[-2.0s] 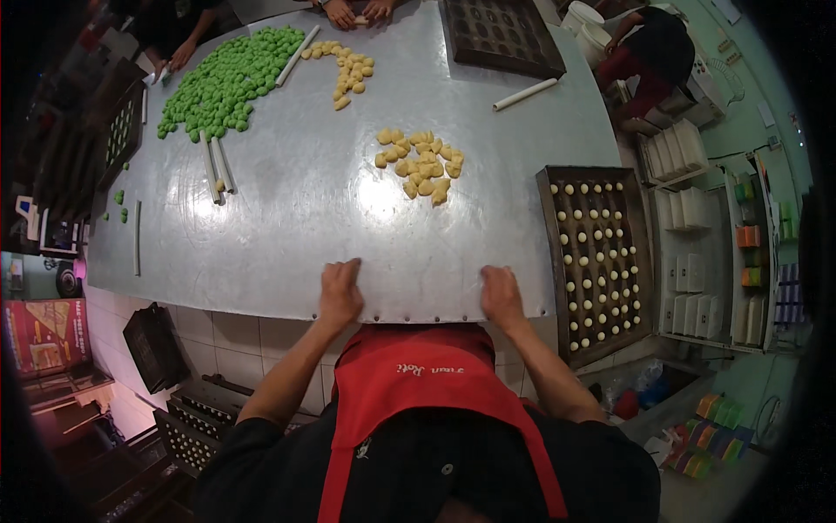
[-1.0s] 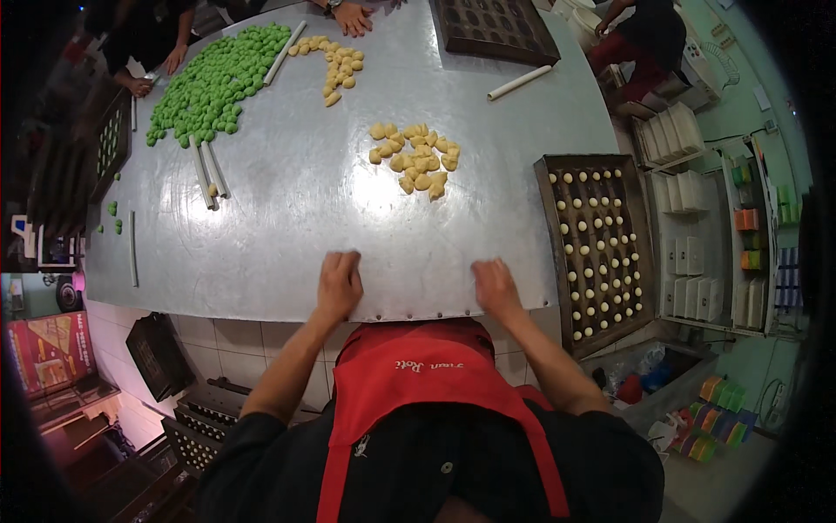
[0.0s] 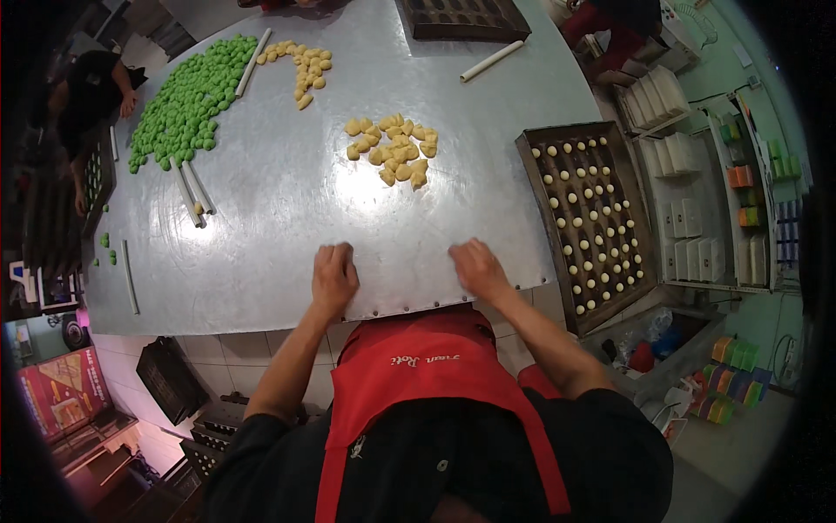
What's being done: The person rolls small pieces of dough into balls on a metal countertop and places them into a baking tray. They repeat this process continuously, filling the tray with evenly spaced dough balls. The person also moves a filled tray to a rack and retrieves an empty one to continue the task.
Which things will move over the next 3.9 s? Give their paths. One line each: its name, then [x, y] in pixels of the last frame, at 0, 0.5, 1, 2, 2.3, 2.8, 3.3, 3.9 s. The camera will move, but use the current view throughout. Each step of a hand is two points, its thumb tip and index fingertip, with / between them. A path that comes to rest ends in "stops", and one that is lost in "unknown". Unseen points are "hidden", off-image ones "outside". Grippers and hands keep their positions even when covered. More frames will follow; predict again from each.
pale dough ball: hidden hidden [375, 253] [605, 165] [606, 165] [607, 168] [630, 164] hidden
pale dough ball: hidden hidden [549, 217] [626, 204] [626, 204] [626, 204] [626, 204] hidden
left hand: [349, 263]/[351, 254] [342, 253]/[341, 248] [378, 253]/[372, 245] [604, 164]/[609, 152] [595, 171]/[597, 166] [601, 168]/[607, 164] [606, 171]/[618, 159] [522, 294]/[503, 264]
right hand: [456, 260]/[454, 257] [455, 249]/[453, 239] [551, 218]/[552, 212] [622, 224]/[627, 214] [608, 194]/[610, 190] [624, 212]/[634, 200] [600, 308]/[597, 304] [624, 331]/[617, 303]

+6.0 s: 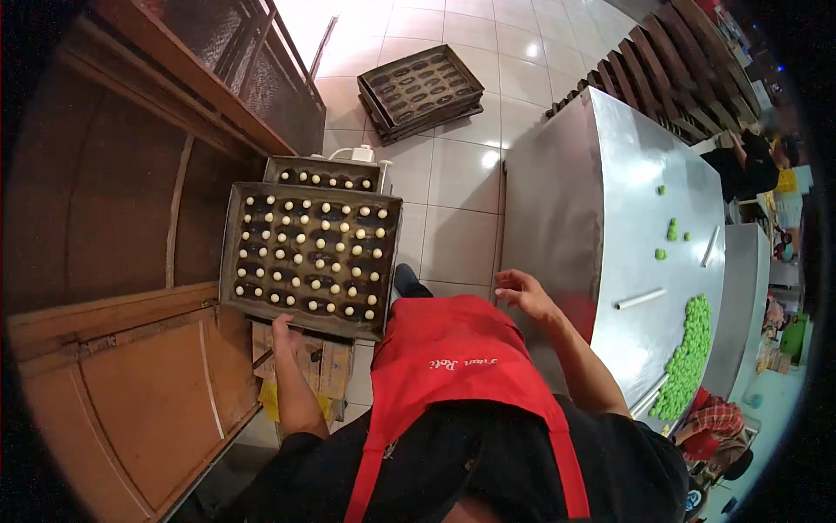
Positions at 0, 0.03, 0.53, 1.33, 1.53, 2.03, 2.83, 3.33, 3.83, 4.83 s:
dark baking tray filled with dough balls: [311, 259] [311, 249] [311, 261] [283, 230] [288, 212] [290, 211] [172, 115] stops
dark baking tray with oval marks: [421, 88] [421, 88] [421, 88] [417, 84] [417, 78] [404, 30] [356, 6] [169, 209] [222, 446] outside
left hand: [291, 302]/[293, 305] [291, 301]/[292, 304] [292, 313]/[291, 318] [350, 236]/[319, 251] [360, 218]/[326, 230] [359, 202]/[350, 209] [393, 146]/[373, 162] outside/[219, 8] unknown
right hand: [493, 284]/[493, 271] [488, 276]/[489, 263] [494, 194]/[497, 192] [462, 86]/[470, 81] [469, 78]/[474, 73] [421, 38]/[429, 30] outside [173, 116]/[174, 121] [147, 346]/[159, 362] outside

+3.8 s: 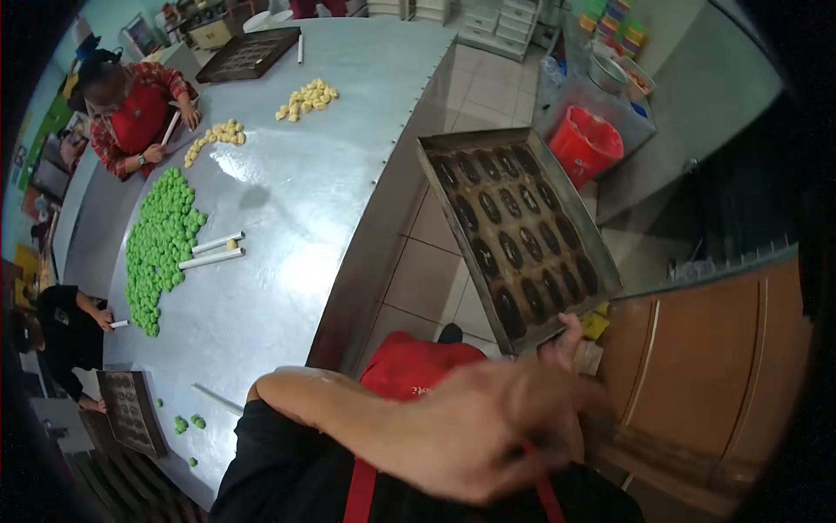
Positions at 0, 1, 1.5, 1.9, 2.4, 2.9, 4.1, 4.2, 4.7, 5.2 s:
dark baking tray with oval marks: [520, 235] [430, 64] [411, 29] stops
left hand: [545, 438]/[590, 372] [306, 138]/[303, 145] [382, 108]/[384, 113] [373, 94]/[381, 105] [394, 134]/[387, 140] [392, 125]/[387, 123] [377, 130]/[368, 126] [371, 137]/[357, 134] [341, 140]/[334, 137] [341, 144]/[338, 138]
right hand: [560, 311]/[556, 300] [493, 79]/[493, 79] [398, 83]/[383, 83] [386, 92]/[382, 99] [400, 76]/[395, 77] [404, 91]/[398, 91] [397, 89]/[391, 88] [399, 83]/[390, 81] [376, 86]/[372, 84] [375, 87]/[368, 88]

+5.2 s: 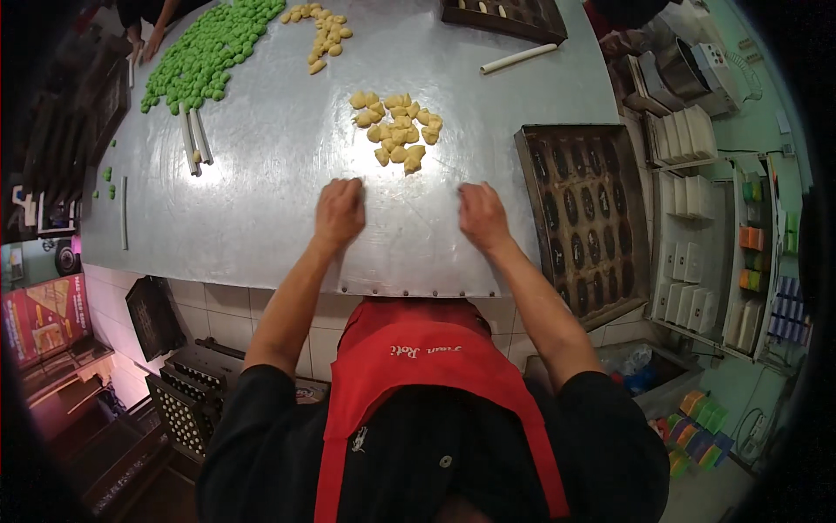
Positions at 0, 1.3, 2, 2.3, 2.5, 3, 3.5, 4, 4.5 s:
pale dough ball: hidden hidden [559, 178] [547, 155] [541, 151] [554, 149] stops
pale dough ball: hidden hidden hidden hidden hidden [372, 161] [416, 217] hidden hidden
left hand: [358, 195]/[361, 188] [341, 251]/[340, 247] [529, 156]/[531, 149] [531, 163]/[542, 142] [470, 207]/[470, 188] [376, 158]/[364, 163] [408, 201]/[409, 216] [339, 223]/[333, 221] [336, 208]/[340, 200]
right hand: [465, 198]/[459, 191] [456, 247]/[456, 237] [559, 180]/[563, 174] [548, 157]/[550, 149] [543, 155]/[547, 144] [498, 203]/[502, 179] [412, 221]/[412, 208] [485, 241]/[488, 234] [492, 213]/[490, 204]

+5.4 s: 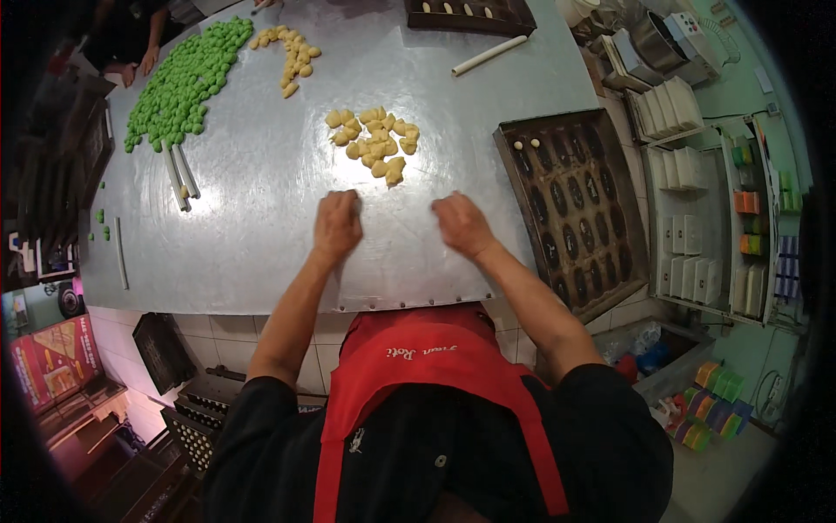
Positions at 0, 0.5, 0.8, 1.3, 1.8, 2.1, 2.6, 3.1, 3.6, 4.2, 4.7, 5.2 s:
pale dough ball: hidden hidden hidden [565, 157] [557, 145] [568, 140] stops
pale dough ball: hidden hidden hidden hidden hidden hidden [335, 206] [393, 227] hidden hidden hidden hidden
left hand: [352, 209]/[356, 199] [347, 217]/[351, 208] [336, 268]/[334, 267] [543, 151]/[543, 139] [541, 169]/[548, 149] [394, 204]/[379, 193] [342, 200]/[329, 195] [384, 207]/[386, 224] [329, 258]/[325, 251] [370, 252]/[373, 241] [374, 261]/[377, 250] [328, 260]/[326, 259]
right hand: [443, 217]/[434, 208] [430, 223]/[425, 219] [456, 252]/[454, 246] [565, 156]/[568, 149] [557, 147]/[559, 138] [561, 168]/[569, 146] [448, 227]/[445, 203] [389, 234]/[389, 226] [487, 255]/[487, 245] [434, 252]/[426, 241] [428, 266]/[421, 258] [453, 249]/[452, 241]

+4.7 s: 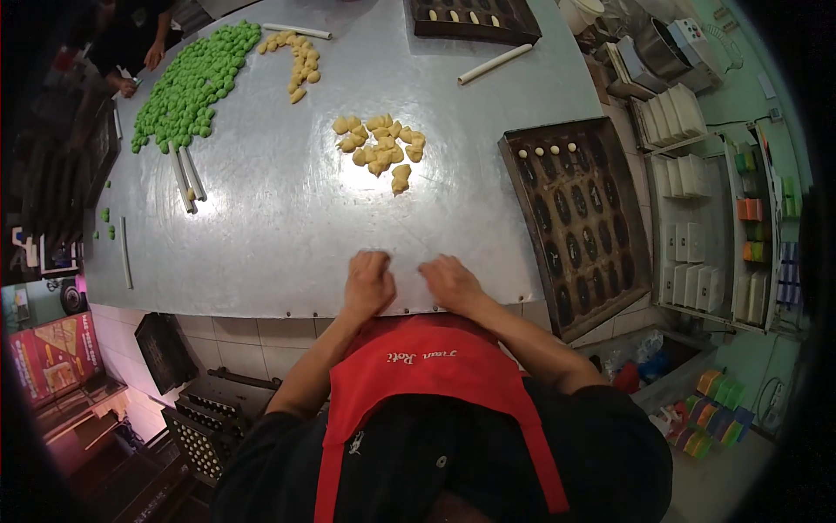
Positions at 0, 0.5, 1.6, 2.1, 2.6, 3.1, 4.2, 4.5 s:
pale dough ball: hidden hidden hidden hidden hidden hidden [401, 246] [440, 268]
left hand: [378, 267]/[381, 257] [333, 265]/[330, 264] [567, 153]/[567, 142] [558, 150]/[558, 138] [523, 222]/[529, 201] [395, 217]/[386, 206] [384, 223]/[391, 245] [342, 251]/[336, 256]
right hand: [432, 273]/[426, 264] [458, 255]/[456, 248] [586, 151]/[595, 136] [572, 145]/[578, 136] [585, 144]/[589, 138] [573, 145]/[574, 138] [395, 252]/[393, 249] [442, 265]/[439, 261]

